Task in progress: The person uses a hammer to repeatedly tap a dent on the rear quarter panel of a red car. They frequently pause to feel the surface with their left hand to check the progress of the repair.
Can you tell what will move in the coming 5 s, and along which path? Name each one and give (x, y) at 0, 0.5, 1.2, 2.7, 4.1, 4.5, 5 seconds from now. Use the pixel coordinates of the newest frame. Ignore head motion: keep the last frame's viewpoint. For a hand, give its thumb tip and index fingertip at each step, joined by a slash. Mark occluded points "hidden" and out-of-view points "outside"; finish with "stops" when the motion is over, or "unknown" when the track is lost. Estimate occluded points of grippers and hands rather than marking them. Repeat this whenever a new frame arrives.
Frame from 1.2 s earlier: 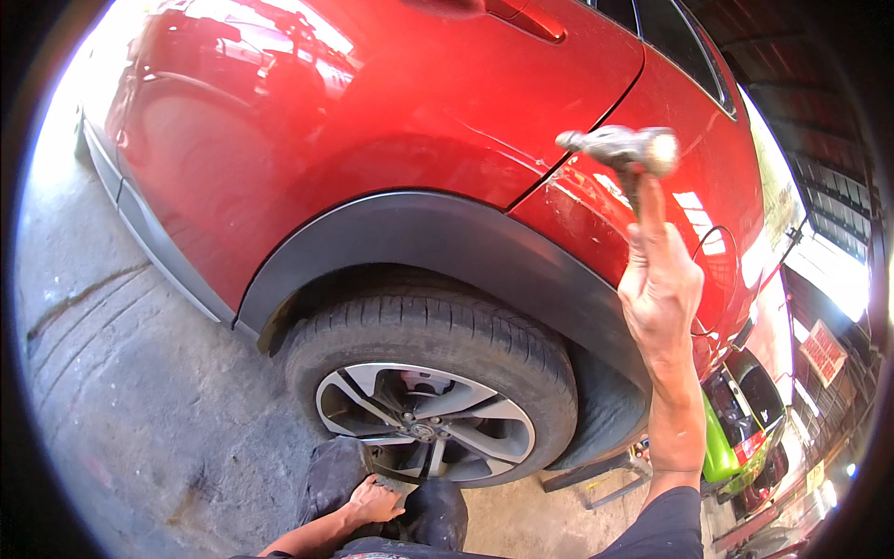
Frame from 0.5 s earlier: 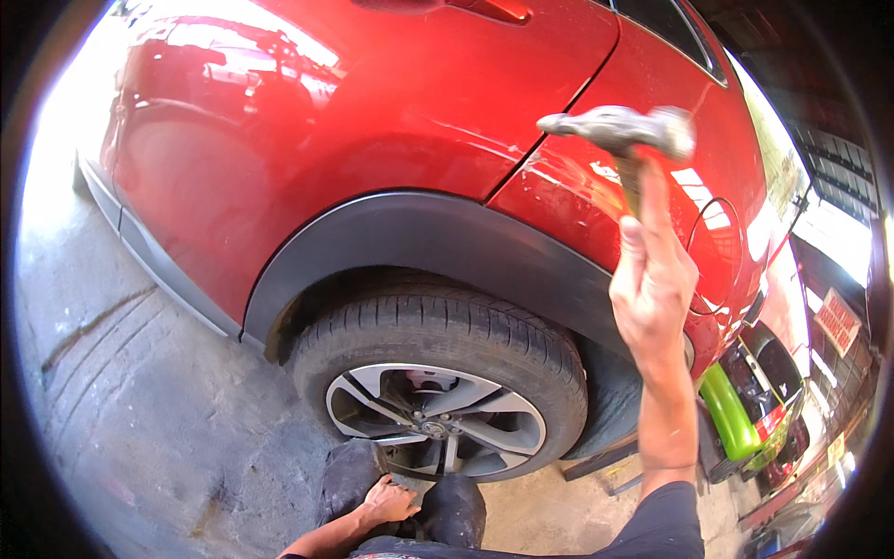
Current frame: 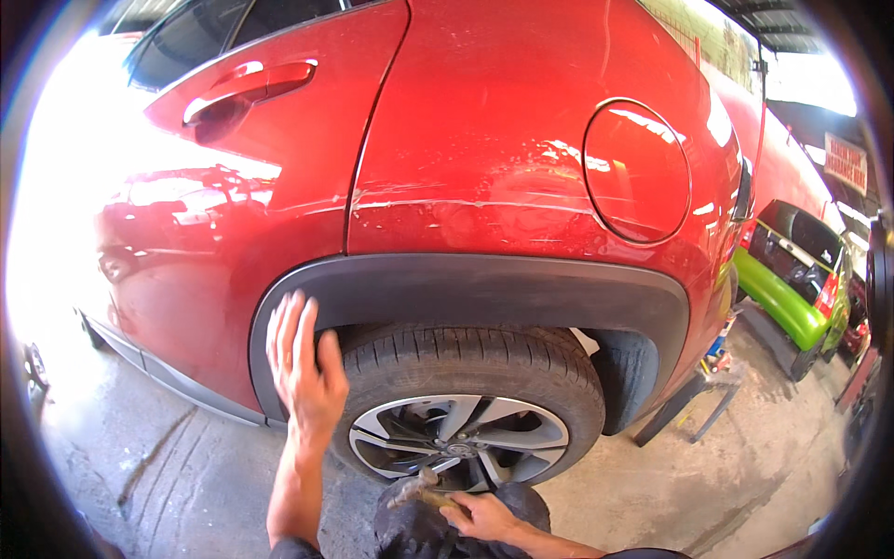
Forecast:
metal body hammer with yellowish handle: (426, 493) (464, 511) (591, 408) (691, 267) (644, 284) (673, 291) (652, 299)
left hand: (323, 337)/(310, 304) (572, 172)/(547, 95) (492, 224)/(485, 141) unknown
right hand: (442, 512)/(445, 503) (483, 526)/(487, 529) (591, 428)/(602, 402) (656, 308)/(686, 278) (629, 316)/(644, 289) (657, 320)/(680, 299) (639, 323)/(648, 307)

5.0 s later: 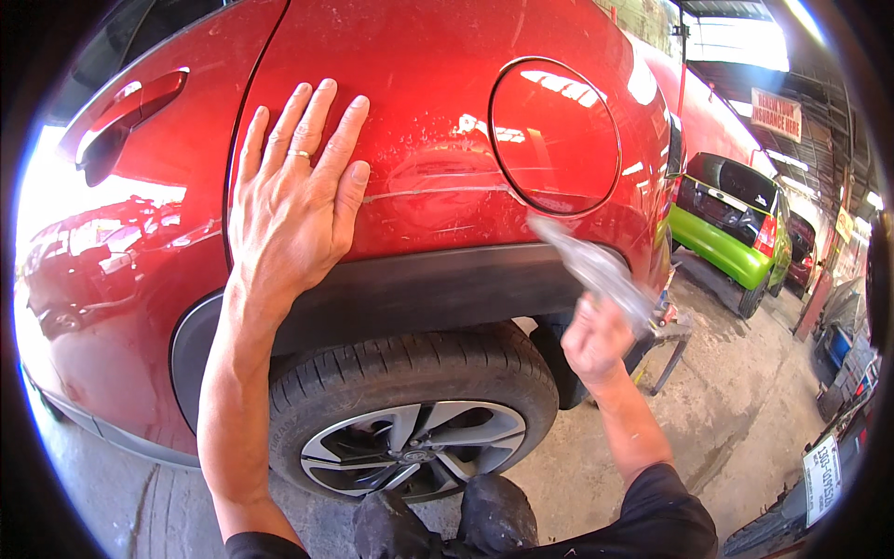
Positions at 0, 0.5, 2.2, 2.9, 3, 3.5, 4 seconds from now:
metal body hammer with yellowish handle: (595, 277) (605, 254) (501, 116) (584, 116) (644, 107) (574, 113) (581, 131)
left hand: (359, 162)/(360, 103) (374, 280)/(318, 201) (381, 306)/(317, 230) stops
right hand: (583, 303)/(592, 286) (591, 291)/(607, 261) (522, 201)/(491, 136) (597, 188)/(605, 127) (612, 184)/(634, 122) (589, 188)/(584, 128) (594, 184)/(609, 129)

